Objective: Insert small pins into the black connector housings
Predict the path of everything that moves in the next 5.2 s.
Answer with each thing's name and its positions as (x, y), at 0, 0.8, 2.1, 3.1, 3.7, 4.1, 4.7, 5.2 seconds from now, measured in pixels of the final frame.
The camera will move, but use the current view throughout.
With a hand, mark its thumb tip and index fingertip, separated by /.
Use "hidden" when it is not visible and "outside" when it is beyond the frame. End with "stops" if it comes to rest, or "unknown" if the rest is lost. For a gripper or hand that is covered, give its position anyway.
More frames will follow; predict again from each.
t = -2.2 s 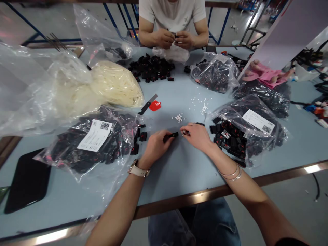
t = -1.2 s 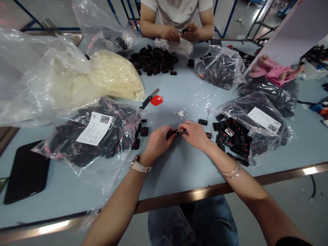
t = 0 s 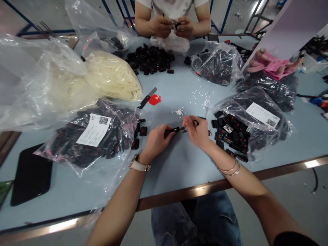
right hand: (185, 117)/(183, 127) (177, 120)/(179, 129) (176, 120)/(179, 131) (179, 117)/(180, 129) (178, 117)/(179, 129) (176, 118)/(178, 129) (178, 118)/(180, 130) (185, 115)/(183, 126)

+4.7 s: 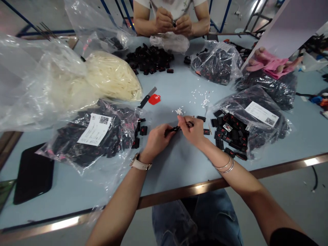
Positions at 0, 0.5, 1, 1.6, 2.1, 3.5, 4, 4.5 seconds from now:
small metal snips: (187, 125) (190, 124) (202, 116) (206, 115) (199, 119) hidden hidden hidden
clear bag of black connectors: (92, 137) (92, 137) (92, 137) (87, 137) (92, 151) (40, 116) (57, 120) (85, 131)
black connector housing: (143, 131) (143, 131) (143, 131) (143, 131) (143, 131) (143, 131) (143, 131) (146, 160)
left hand: (174, 132)/(173, 131) (173, 135)/(176, 126) (145, 123)/(145, 118) (141, 121)/(119, 104) (100, 99)/(78, 89) outside unknown
right hand: (178, 117)/(180, 129) (185, 114)/(183, 125) (203, 104)/(196, 115) (206, 104)/(197, 114) (194, 110)/(192, 121) outside/(81, 45) (55, 6)/(89, 40) (149, 167)/(149, 160)

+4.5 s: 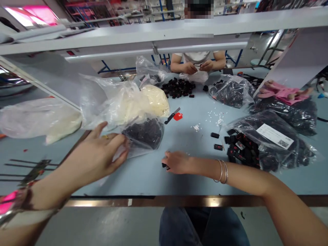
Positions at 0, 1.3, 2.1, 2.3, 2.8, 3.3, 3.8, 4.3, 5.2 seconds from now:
small metal snips: hidden (221, 131) (206, 145) (214, 139) (205, 125) (202, 123) (200, 128) (198, 143) (197, 145)
black connector housing: (215, 135) (215, 135) (188, 140) (187, 142) (189, 144) (189, 143) (189, 142) (187, 143) (185, 143)
left hand: (127, 148)/(124, 148) (152, 187)/(168, 187) (190, 143)/(190, 135) (188, 143)/(191, 139) (190, 144)/(194, 141) (190, 144)/(193, 140) (189, 144)/(190, 140) (189, 144)/(188, 143) (189, 144)/(188, 143)
right hand: (167, 171)/(167, 165) (219, 132)/(218, 132) (202, 146)/(202, 146) (210, 139)/(211, 140) (202, 126)/(201, 127) (200, 124)/(199, 126) (193, 130)/(191, 129) (193, 143)/(189, 138) (192, 144)/(187, 140)

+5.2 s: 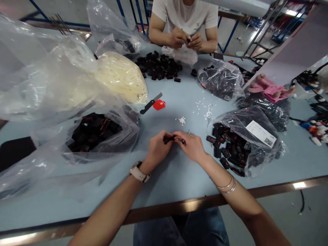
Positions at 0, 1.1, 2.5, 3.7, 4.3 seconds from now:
small metal snips: (182, 141) (184, 138) (191, 140) stops
right hand: (177, 140)/(171, 135) (178, 138)/(175, 133) (195, 135)/(182, 137) (185, 135)/(178, 141) (187, 135)/(179, 140)

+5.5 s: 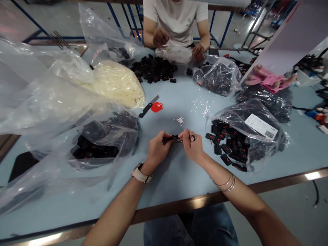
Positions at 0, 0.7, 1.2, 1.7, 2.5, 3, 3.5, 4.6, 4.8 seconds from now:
small metal snips: (187, 139) (187, 139) (187, 140) (191, 139) (183, 138) (160, 224) (173, 143) (190, 128) (189, 116)
black connector housing: (171, 139) (171, 138) (171, 138) (172, 138) (172, 136) (102, 190) hidden hidden hidden
right hand: (184, 132)/(178, 139) (184, 132)/(178, 139) (184, 133)/(178, 139) (187, 132)/(180, 138) (178, 136)/(175, 132) (123, 193)/(96, 194) (173, 142)/(166, 137) (185, 131)/(183, 127) (187, 119)/(184, 118)

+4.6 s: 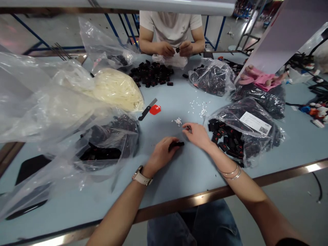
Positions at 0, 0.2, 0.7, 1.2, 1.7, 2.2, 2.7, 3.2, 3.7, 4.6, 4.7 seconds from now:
small metal snips: (188, 128) (186, 117) (184, 119) (183, 119) (187, 133) (184, 137) (187, 137) (183, 142) (181, 143) stops
black connector housing: (177, 145) (177, 144) (177, 144) (177, 144) (175, 142) (170, 142) (174, 143) (170, 146) (174, 143) (170, 144) (171, 143)
left hand: (177, 146)/(179, 142) (177, 146)/(179, 143) (177, 146)/(179, 143) (177, 146)/(179, 143) (174, 145)/(176, 141) (173, 141)/(175, 140) (173, 143)/(175, 143) (174, 144)/(176, 144) (174, 146)/(178, 145) (172, 147)/(172, 138) (172, 146)/(172, 138)
right hand: (183, 132)/(181, 128) (185, 119)/(182, 119) (183, 120)/(184, 121) (183, 121)/(184, 122) (183, 138)/(182, 138) (178, 141)/(177, 141) (181, 138)/(178, 139) (181, 142)/(178, 143) stops

